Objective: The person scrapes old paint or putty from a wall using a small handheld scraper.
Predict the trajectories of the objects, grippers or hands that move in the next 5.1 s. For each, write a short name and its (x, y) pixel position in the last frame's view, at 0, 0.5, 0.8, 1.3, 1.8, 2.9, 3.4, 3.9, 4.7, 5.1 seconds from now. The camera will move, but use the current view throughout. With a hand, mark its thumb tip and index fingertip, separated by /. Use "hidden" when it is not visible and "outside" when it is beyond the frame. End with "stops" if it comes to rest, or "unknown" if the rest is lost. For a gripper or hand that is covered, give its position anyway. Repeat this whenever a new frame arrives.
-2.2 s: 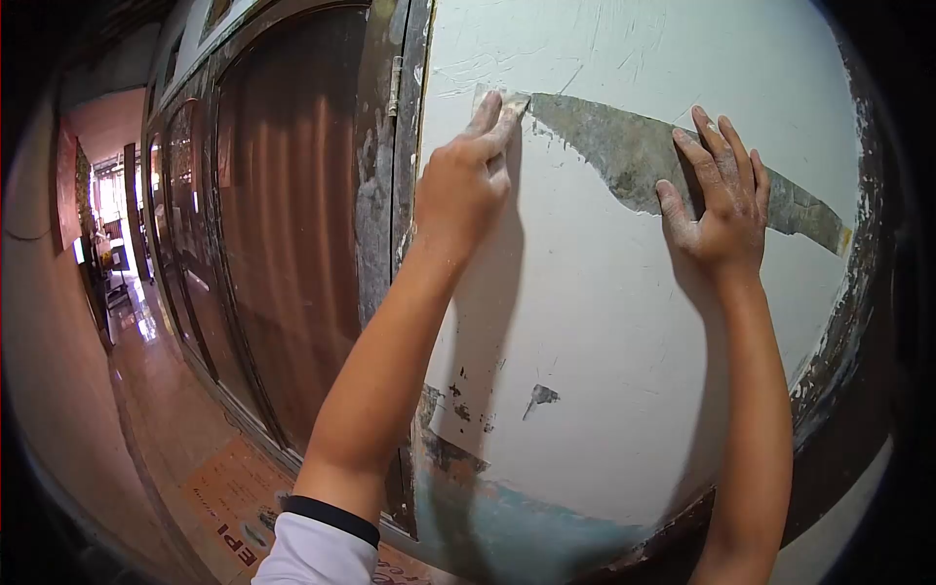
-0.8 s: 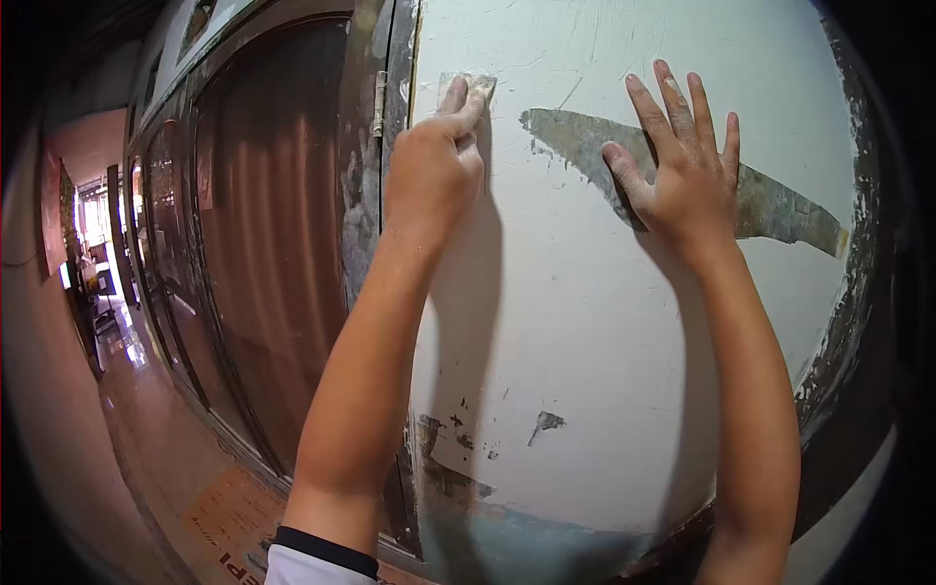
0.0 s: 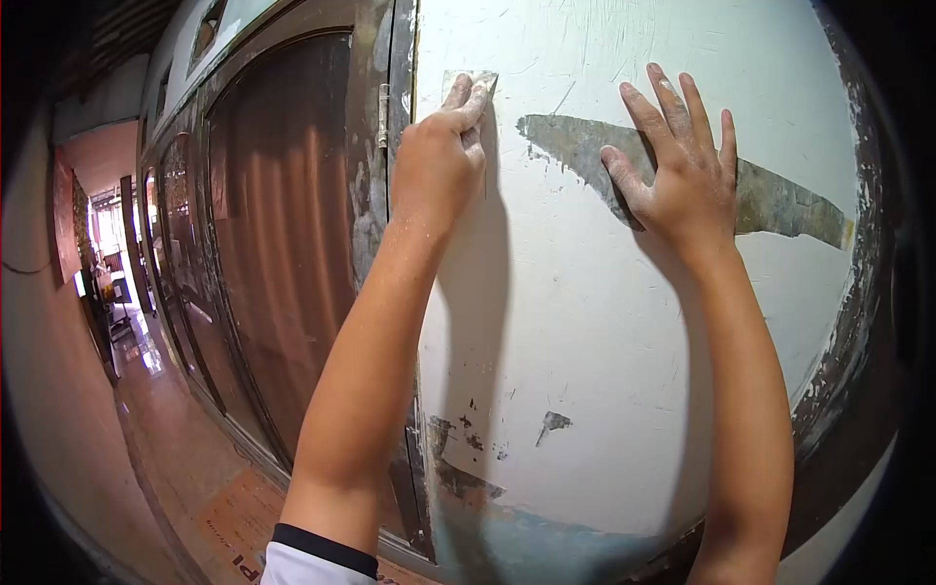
small paint-covered scraper: (468, 98) (473, 108) (477, 85) (480, 92) (483, 123) (495, 145) (491, 139) stops
left hand: (468, 134)/(481, 94) (470, 145)/(489, 101) (468, 114)/(484, 84) (471, 130)/(485, 100) (479, 168)/(496, 127) (485, 192)/(504, 150) (480, 187)/(496, 145) (475, 183)/(492, 146) (487, 185)/(499, 149) (474, 186)/(491, 149)

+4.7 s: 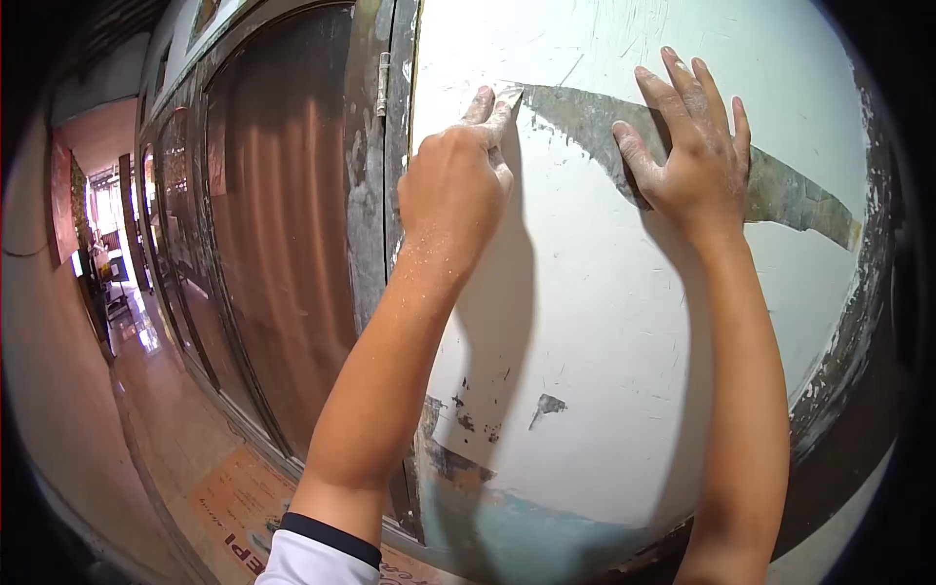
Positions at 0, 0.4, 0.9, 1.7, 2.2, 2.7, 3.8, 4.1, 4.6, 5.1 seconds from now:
small paint-covered scraper: (494, 111) (489, 113) (482, 112) (484, 113) (478, 112) (471, 111) (460, 111) stops
left hand: (487, 155)/(502, 119) (475, 157)/(493, 120) (472, 146)/(490, 106) (467, 156)/(484, 122) (464, 150)/(479, 120) (454, 158)/(471, 125) (454, 144)/(466, 113) (443, 155)/(460, 121) (447, 156)/(463, 131) (447, 151)/(467, 118)

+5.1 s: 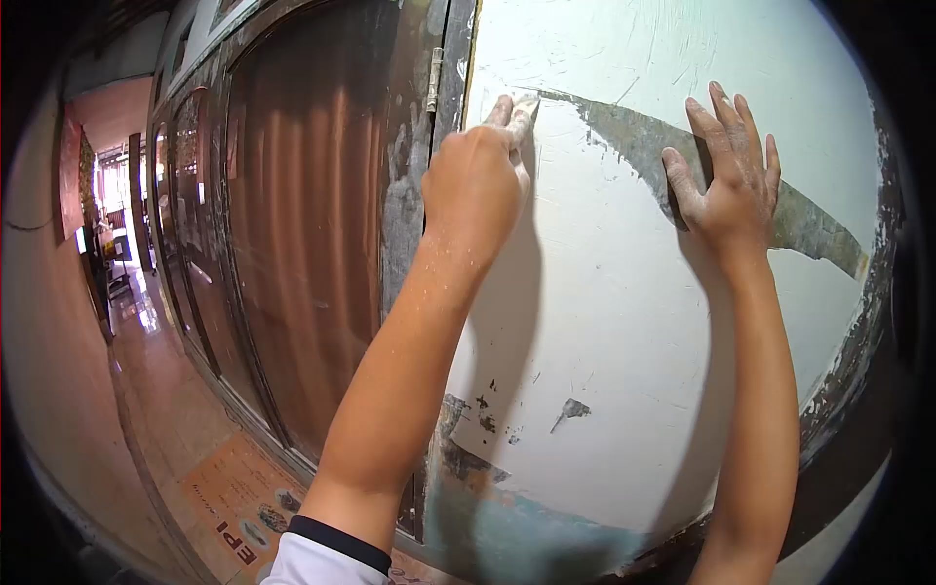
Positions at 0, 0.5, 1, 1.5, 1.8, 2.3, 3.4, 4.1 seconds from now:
small paint-covered scraper: (515, 118) (511, 115) (509, 118) (504, 114) (500, 115) (493, 116) (480, 112) (480, 114)
left hand: (502, 155)/(522, 124) (499, 149)/(517, 123) (494, 147)/(520, 121) (491, 151)/(506, 132) (490, 148)/(506, 125) (489, 142)/(501, 135) (474, 151)/(488, 129) (473, 158)/(487, 140)

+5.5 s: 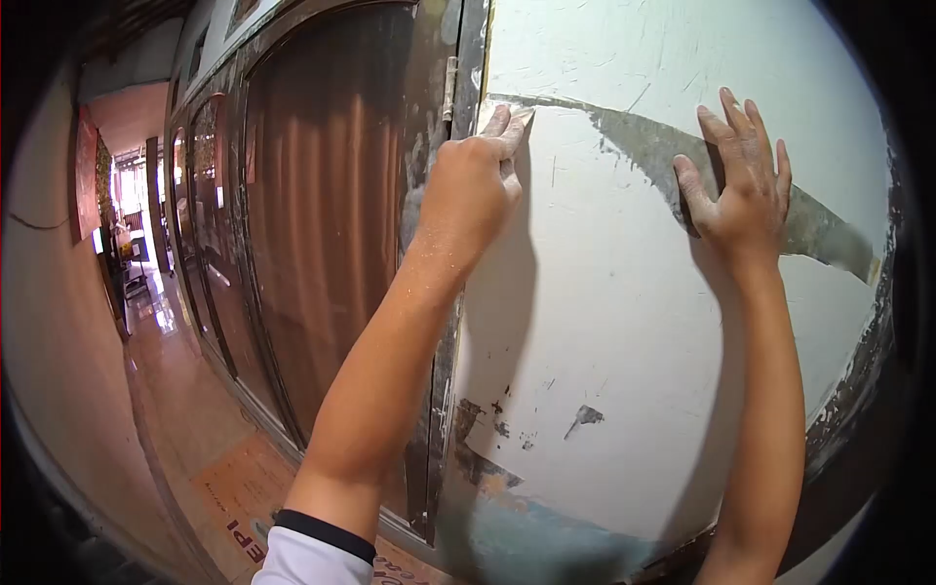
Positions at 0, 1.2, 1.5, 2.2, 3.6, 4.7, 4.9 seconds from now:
small paint-covered scraper: (506, 127) (520, 130) (520, 130) (531, 123) (545, 133) (550, 123) (552, 128)
left hand: (498, 153)/(519, 116) (515, 172)/(526, 137) (515, 167)/(522, 160) (520, 162)/(530, 147) (537, 179)/(543, 172) (536, 160)/(544, 149) (533, 167)/(544, 150)

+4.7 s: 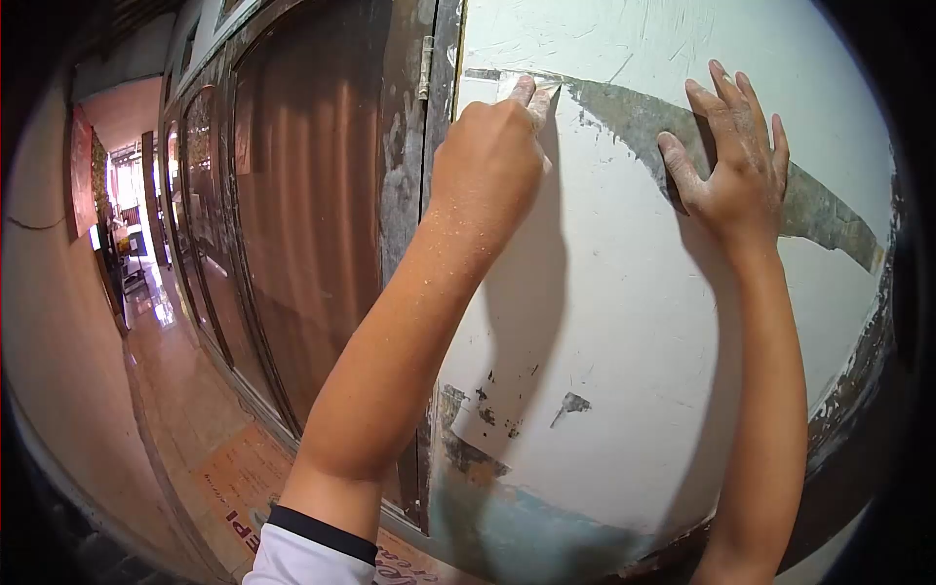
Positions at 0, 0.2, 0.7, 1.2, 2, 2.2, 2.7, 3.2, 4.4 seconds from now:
small paint-covered scraper: (528, 98) (529, 103) (536, 110) (540, 101) (543, 115) (540, 118) (537, 121) (537, 116) (528, 112)
left hand: (513, 135)/(522, 125) (509, 143)/(523, 126) (515, 154)/(533, 124) (525, 154)/(537, 147) (533, 158)/(539, 137) (523, 170)/(539, 137) (512, 168)/(530, 143) (532, 175)/(535, 165) (517, 157)/(530, 140)

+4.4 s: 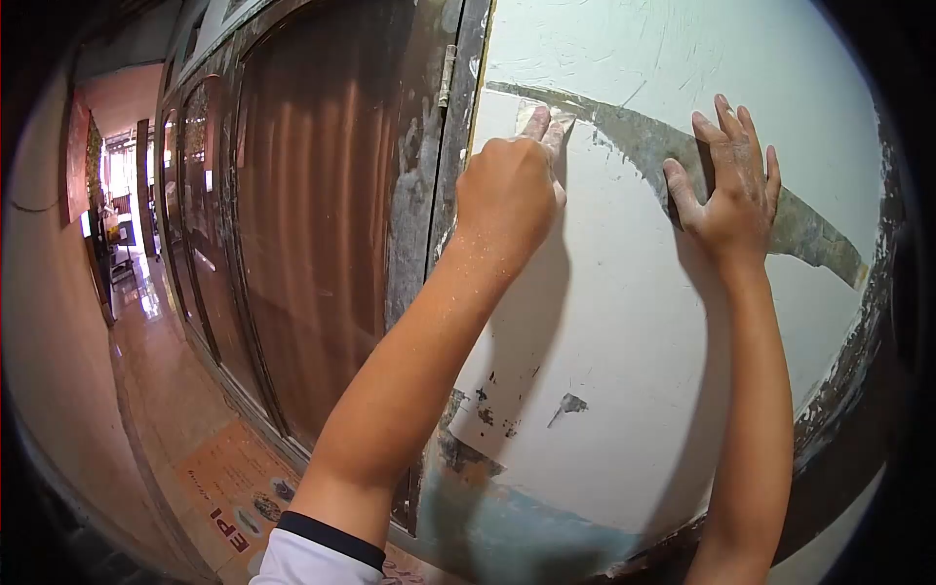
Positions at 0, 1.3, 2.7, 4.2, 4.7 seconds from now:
small paint-covered scraper: (544, 127) (530, 125) (653, 156) (625, 143) (616, 143)
left hand: (532, 169)/(544, 154) (550, 142)/(532, 112) (544, 265)/(556, 206) stops

